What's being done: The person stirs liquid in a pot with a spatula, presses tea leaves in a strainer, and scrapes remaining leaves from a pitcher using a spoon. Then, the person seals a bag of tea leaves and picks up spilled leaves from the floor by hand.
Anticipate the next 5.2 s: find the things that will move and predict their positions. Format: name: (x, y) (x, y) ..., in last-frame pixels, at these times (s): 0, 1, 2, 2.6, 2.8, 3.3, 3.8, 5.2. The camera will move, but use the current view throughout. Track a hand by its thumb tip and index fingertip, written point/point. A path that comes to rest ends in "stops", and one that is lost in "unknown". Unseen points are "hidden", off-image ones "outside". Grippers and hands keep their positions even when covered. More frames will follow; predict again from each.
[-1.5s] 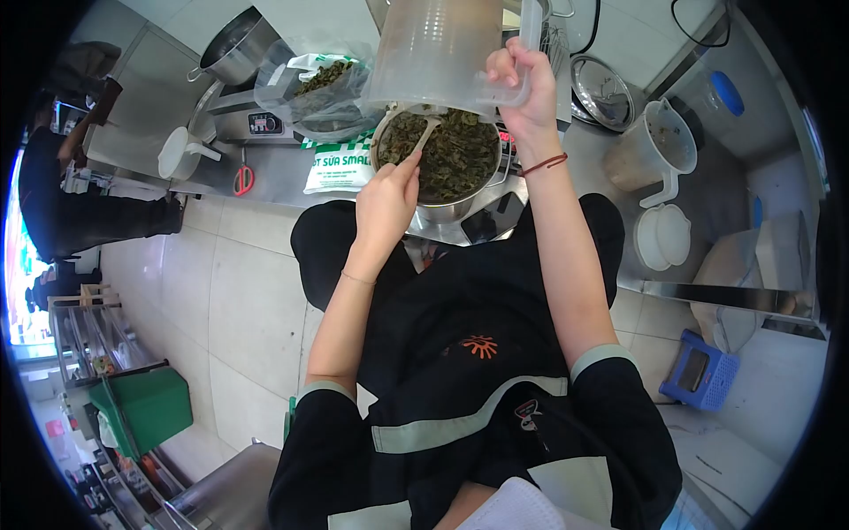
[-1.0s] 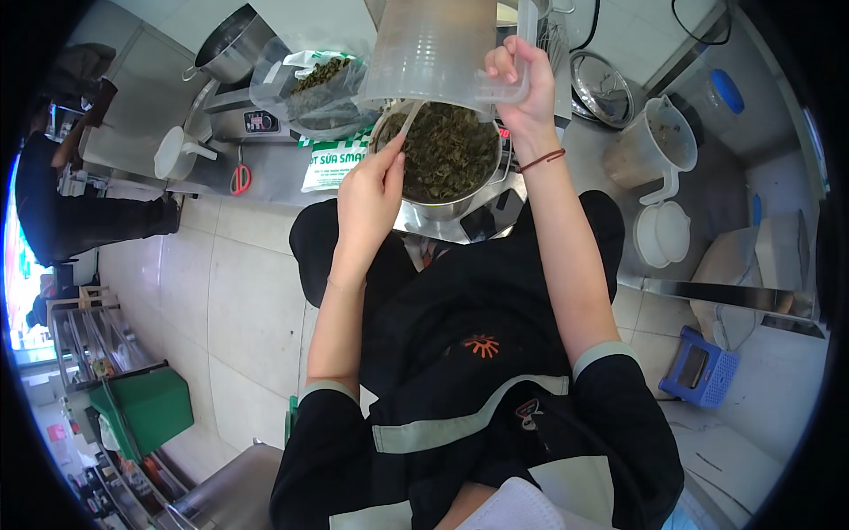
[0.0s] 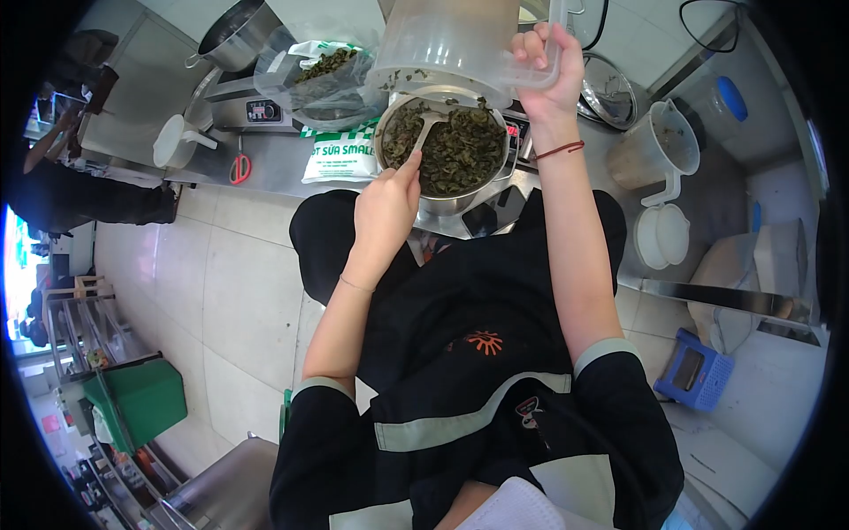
translucent plastic pitcher: (446, 46) (440, 48) (431, 57) (438, 52) (422, 49) (432, 52) (456, 59) (485, 66)
metal spoon with red handle: (424, 132) (402, 121) hidden (430, 104) (432, 119) (437, 154) (391, 99) (411, 158)
left hand: (415, 176)/(417, 155) (395, 172)/(394, 144) (444, 50)/(435, 31) (433, 158)/(426, 123) (441, 96)/(433, 68) (422, 213)/(426, 178) (385, 147)/(384, 116) (403, 219)/(399, 190)
right hand: (559, 30)/(544, 39) (550, 39)/(537, 50) (565, 28)/(553, 37) (555, 38)/(545, 45) (543, 38)/(532, 46) (554, 42)/(541, 48) (559, 19)/(549, 34) (589, 12)/(579, 32)

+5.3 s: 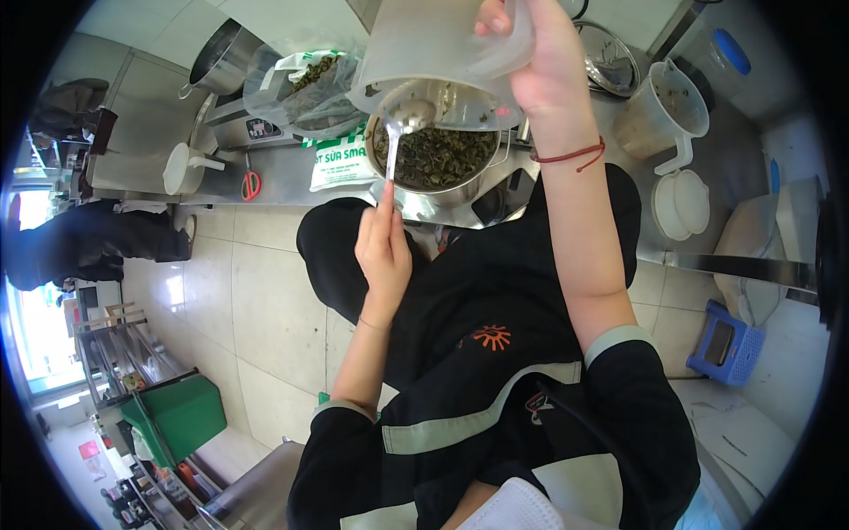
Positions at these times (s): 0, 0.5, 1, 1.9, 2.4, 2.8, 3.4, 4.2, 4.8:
translucent plastic pitcher: (435, 58) (428, 62) (427, 57) (422, 51) (420, 55) (428, 52) (684, 35) (698, 82) (683, 101)
metal spoon with red handle: (393, 148) (387, 142) (381, 142) (412, 148) (387, 132) (392, 172) (382, 121) (470, 107) hidden
left hand: (393, 213)/(387, 183) (387, 202)/(380, 175) (388, 200)/(380, 173) (399, 209)/(398, 178) (387, 194)/(381, 164) (386, 228)/(385, 201) (354, 173)/(362, 146) (452, 88)/(454, 88) (462, 109)/(462, 107)
right hand: outside outside outside outside outside outside (758, 110)/(753, 89) (728, 141)/(732, 136) (705, 166)/(698, 152)

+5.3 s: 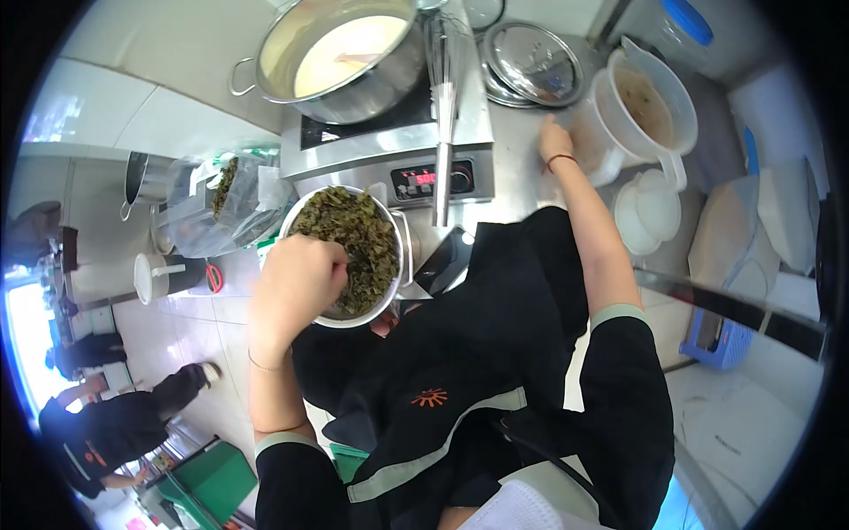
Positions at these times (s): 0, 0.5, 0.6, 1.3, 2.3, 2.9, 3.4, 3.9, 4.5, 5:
metal spoon with red handle: hidden hidden hidden (297, 327) (267, 222) (277, 240) (286, 254) (276, 198) (293, 245) (295, 220)
left hand: (336, 265)/(337, 265) (326, 268)/(326, 267) (320, 281)/(321, 278) (296, 342)/(284, 318) (204, 177)/(222, 169) (282, 156)/(305, 201) (201, 190)/(229, 224) (205, 117)/(227, 156) (213, 201)/(246, 228) (202, 140)/(236, 182)
right hand: (549, 125)/(548, 124) (551, 133)/(549, 137) (545, 134)/(543, 143) (207, 180)/(209, 172) (520, 238)/(508, 240) (405, 247)/(397, 234) stops

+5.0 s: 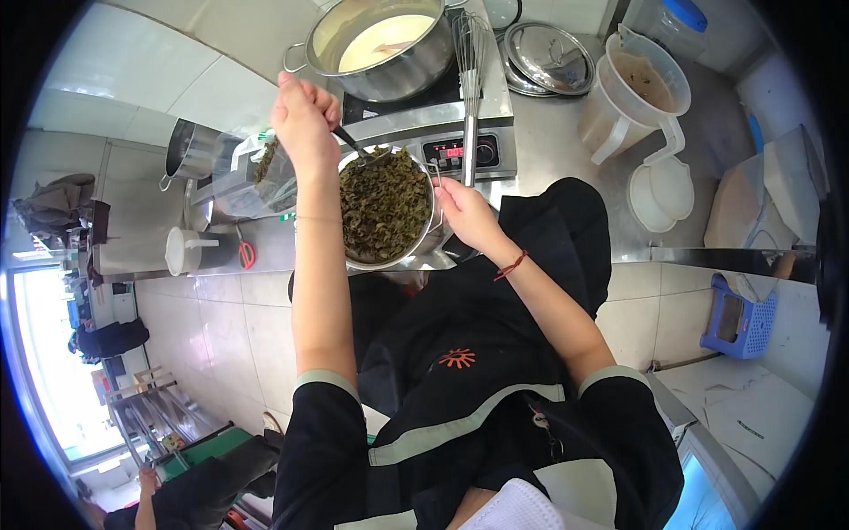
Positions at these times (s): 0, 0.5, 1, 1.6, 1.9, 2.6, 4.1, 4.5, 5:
metal spoon with red handle: (350, 142) (350, 164) (349, 186) (357, 192) (318, 209) (331, 208) (364, 222) (328, 195) (350, 186)
left hand: (283, 73)/(306, 106) (347, 102)/(366, 140) (258, 147)/(294, 171) (281, 139)/(307, 165) (233, 166)/(262, 191) (259, 178)/(289, 197) (293, 166)/(322, 192) (236, 144)/(261, 163) (293, 132)/(312, 158)

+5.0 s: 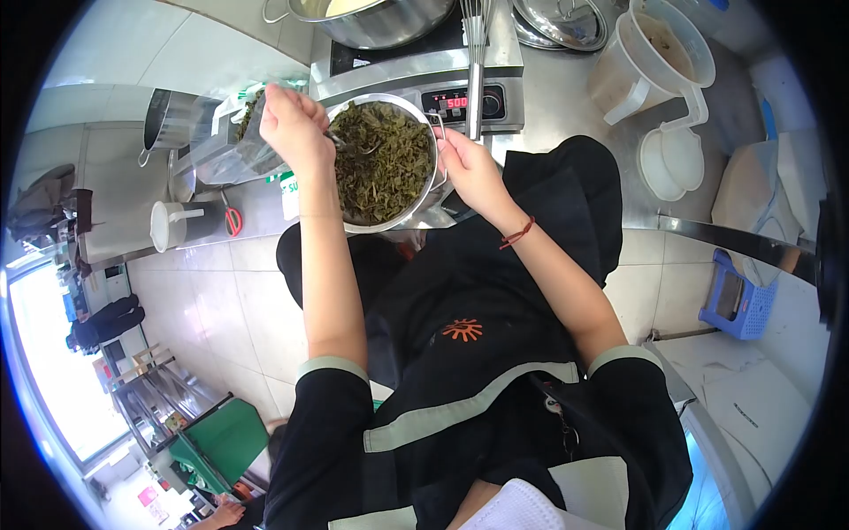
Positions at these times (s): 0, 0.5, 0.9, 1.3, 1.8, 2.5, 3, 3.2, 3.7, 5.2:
metal spoon with red handle: (340, 140) (355, 152) (371, 164) (386, 161) (403, 182) (396, 153) (668, 51) hidden hidden hidden
round metal mesh strainer: (377, 162) (370, 163) (370, 163) (370, 163) (370, 163) (370, 163) (370, 163) (370, 163) (367, 165) (205, 138)
left hand: (270, 82)/(293, 111) (292, 123)/(321, 128) (276, 249)/(276, 238) (284, 268)/(277, 264) (293, 261)/(274, 261) (294, 260)/(276, 260) (293, 259)/(276, 258) (291, 264)/(273, 263) (275, 274)/(260, 275) (215, 169)/(197, 169)
right hand: (440, 142)/(428, 133) (336, 194)/(315, 128) (419, 156)/(396, 143) (442, 166)/(427, 152) (432, 217)/(437, 200) (445, 196)/(447, 180) (673, 59)/(676, 50) (617, 47)/(623, 36) (425, 136)/(431, 133) (219, 119)/(208, 127)

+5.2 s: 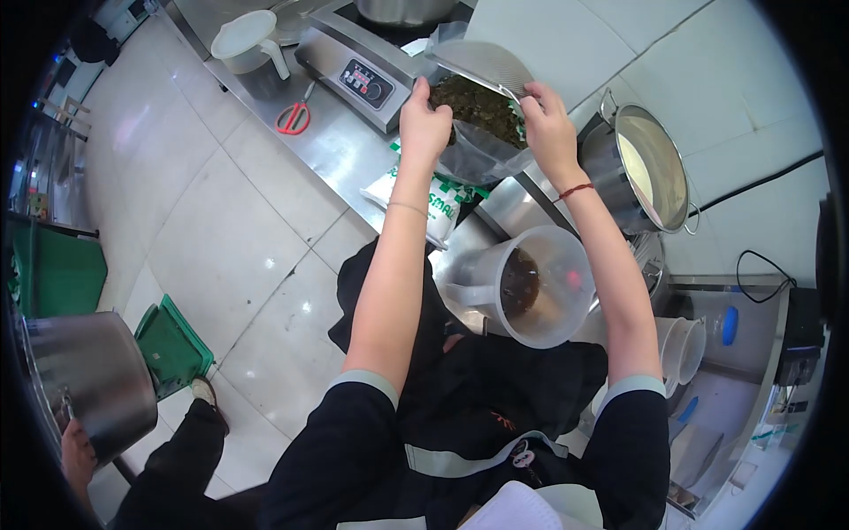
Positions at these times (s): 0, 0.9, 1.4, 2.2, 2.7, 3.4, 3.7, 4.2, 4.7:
round metal mesh strainer: (478, 82) (531, 61) (661, 224) (693, 353) (695, 346) stops
green and white powder bag: (435, 201) (435, 201) (435, 201) (435, 201) (436, 220) (377, 188) (331, 205) (298, 141) (284, 210)
clear plastic bag of tea leaves: (475, 126) (479, 129) (474, 124) (474, 124) (474, 124) (474, 124) (459, 156) (434, 150) (457, 132)
left hand: (439, 107)/(415, 74) (452, 119)/(440, 94) (406, 100)/(399, 101) (489, 202)/(503, 195) (472, 203)/(473, 201) (350, 172)/(353, 171) (320, 104)/(324, 100) (254, 98)/(260, 93) (255, 162)/(261, 158)
right hand: (530, 111)/(521, 101) (576, 111)/(582, 116) (690, 306)/(686, 297) (684, 392)/(669, 398) (649, 382)/(640, 382) (620, 392)/(613, 394) (476, 254)/(482, 217) (491, 141)/(495, 138) (525, 110)/(525, 111)

